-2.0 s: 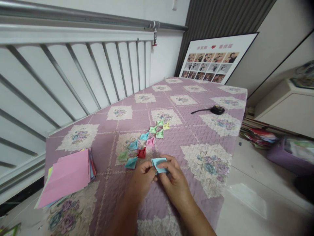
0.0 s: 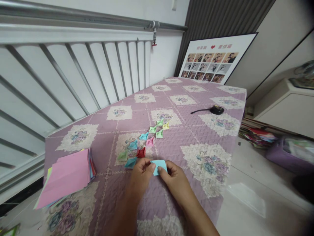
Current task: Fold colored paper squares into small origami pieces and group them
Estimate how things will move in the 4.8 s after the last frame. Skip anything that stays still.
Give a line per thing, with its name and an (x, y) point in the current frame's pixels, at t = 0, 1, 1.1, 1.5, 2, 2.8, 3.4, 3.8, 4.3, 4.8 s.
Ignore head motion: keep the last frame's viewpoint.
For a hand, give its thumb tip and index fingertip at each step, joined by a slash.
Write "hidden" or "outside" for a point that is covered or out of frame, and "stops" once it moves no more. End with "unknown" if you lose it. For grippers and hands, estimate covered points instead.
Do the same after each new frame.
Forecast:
left hand: (154, 164)/(155, 165) (159, 170)/(160, 170) (158, 169)/(159, 170) (158, 169)/(158, 170) (157, 169)/(158, 171) (154, 165)/(154, 166) (150, 162)/(150, 167) (157, 169)/(157, 171) (154, 167)/(154, 171) (153, 164)/(152, 167)
right hand: (158, 166)/(158, 170) (159, 165)/(160, 169) (159, 164)/(160, 169) (164, 161)/(165, 162) (159, 166)/(157, 166) (157, 166)/(156, 172) (157, 166)/(158, 173) (160, 164)/(161, 170) (161, 163)/(164, 172) (163, 163)/(165, 172)

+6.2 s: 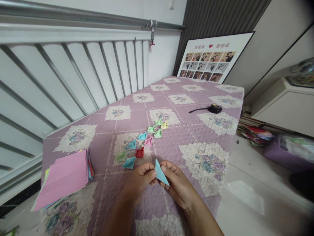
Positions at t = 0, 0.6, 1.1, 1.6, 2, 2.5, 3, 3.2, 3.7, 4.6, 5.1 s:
light blue origami paper: (160, 173) (160, 173) (160, 173) (159, 172) (158, 170) (156, 168) (158, 163) (158, 163) (158, 167) (156, 168) (153, 165)
left hand: (158, 171)/(156, 176) (157, 171)/(156, 176) (157, 172)/(156, 177) (156, 168)/(155, 172) (155, 166)/(154, 165) (152, 164)/(152, 163) (154, 164)/(156, 165) (157, 168)/(158, 168) (157, 170)/(157, 171) (156, 169)/(156, 172) (152, 166)/(152, 171)
right hand: (161, 164)/(160, 171) (161, 164)/(160, 171) (161, 163)/(159, 170) (160, 162)/(162, 165) (158, 163)/(161, 168) (156, 168)/(155, 173) (157, 167)/(156, 174) (157, 165)/(158, 172) (159, 163)/(160, 167) (159, 162)/(159, 169) (157, 164)/(159, 169)

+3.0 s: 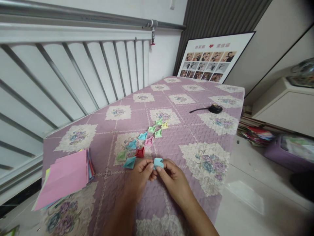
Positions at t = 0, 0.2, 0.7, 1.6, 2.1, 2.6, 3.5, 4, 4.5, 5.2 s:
light blue origami paper: (158, 163) (159, 163) (159, 167) (157, 168) (154, 165) (155, 165) (155, 164) (155, 162) stops
left hand: (154, 163)/(156, 165) (158, 168)/(158, 168) (157, 170)/(158, 171) (157, 169)/(156, 172) (153, 166)/(152, 170) (155, 166)/(155, 170) (155, 167)/(154, 172) (155, 167)/(154, 172) (152, 164)/(152, 169) (152, 163)/(154, 166)
right hand: (157, 167)/(157, 174) (157, 165)/(159, 172) (160, 163)/(160, 167) (160, 162)/(160, 169) (158, 164)/(160, 169) (159, 163)/(162, 170) (160, 167)/(158, 165) (159, 167)/(158, 170) (154, 168)/(150, 165) (160, 163)/(159, 156)

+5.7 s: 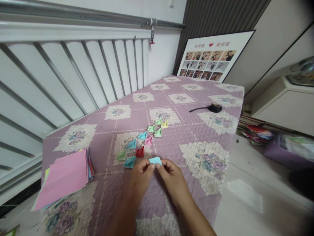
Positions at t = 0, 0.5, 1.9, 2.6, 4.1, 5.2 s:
light blue origami paper: (155, 161) (155, 164) (153, 163) (156, 163) (154, 167) (153, 167)
right hand: (156, 163)/(155, 165) (155, 165)/(154, 169) (158, 163)/(160, 166) (158, 165)/(155, 161) (157, 166)/(157, 171) (157, 165)/(161, 173)

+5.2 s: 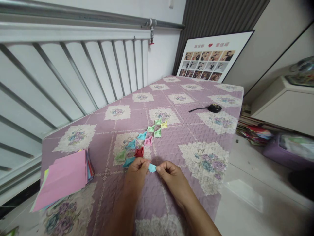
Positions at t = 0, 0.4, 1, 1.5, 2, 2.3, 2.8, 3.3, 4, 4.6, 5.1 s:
light blue origami paper: (152, 168) (152, 169) (154, 166) (157, 167) (157, 167) (157, 167) (157, 168) (156, 168) (157, 168) (156, 165) (159, 166)
left hand: (148, 161)/(149, 166) (149, 161)/(150, 161) (150, 159)/(152, 166) (153, 164)/(155, 163) (151, 164)/(154, 167) (151, 164)/(153, 166) (149, 168)/(154, 167) (149, 167)/(154, 167) (149, 169)/(153, 170) (147, 162)/(147, 163) (152, 167)/(155, 164)
right hand: (157, 165)/(161, 174) (156, 166)/(158, 166) (159, 166)/(159, 164) (159, 165)/(160, 169) (162, 163)/(162, 167) (161, 164)/(160, 167) (160, 165)/(160, 168) (160, 164)/(160, 168) (161, 165)/(160, 170) (162, 165)/(162, 169) (164, 165)/(164, 169)

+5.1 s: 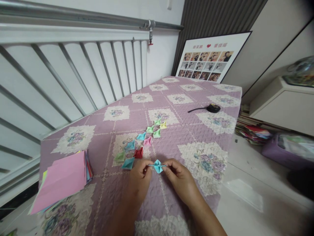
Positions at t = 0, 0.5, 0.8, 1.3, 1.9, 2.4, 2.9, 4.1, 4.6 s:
light blue origami paper: (158, 167) (158, 164) (157, 165) (162, 171) (159, 171) (159, 171) (162, 170) (175, 141) (170, 129)
left hand: (151, 168)/(154, 165) (149, 166)/(151, 165) (147, 165)/(149, 165) (154, 174)/(159, 173) (154, 175)/(157, 170) (153, 173)/(156, 173) (153, 173)/(156, 169) (156, 176)/(160, 174) (156, 174)/(160, 173)
right hand: (163, 166)/(163, 169) (166, 163)/(165, 165) (165, 164)/(165, 165) (173, 164)/(171, 160) (163, 170)/(159, 170) (164, 170)/(158, 168) (169, 168)/(170, 172) (177, 145)/(175, 145) (172, 132)/(171, 132)

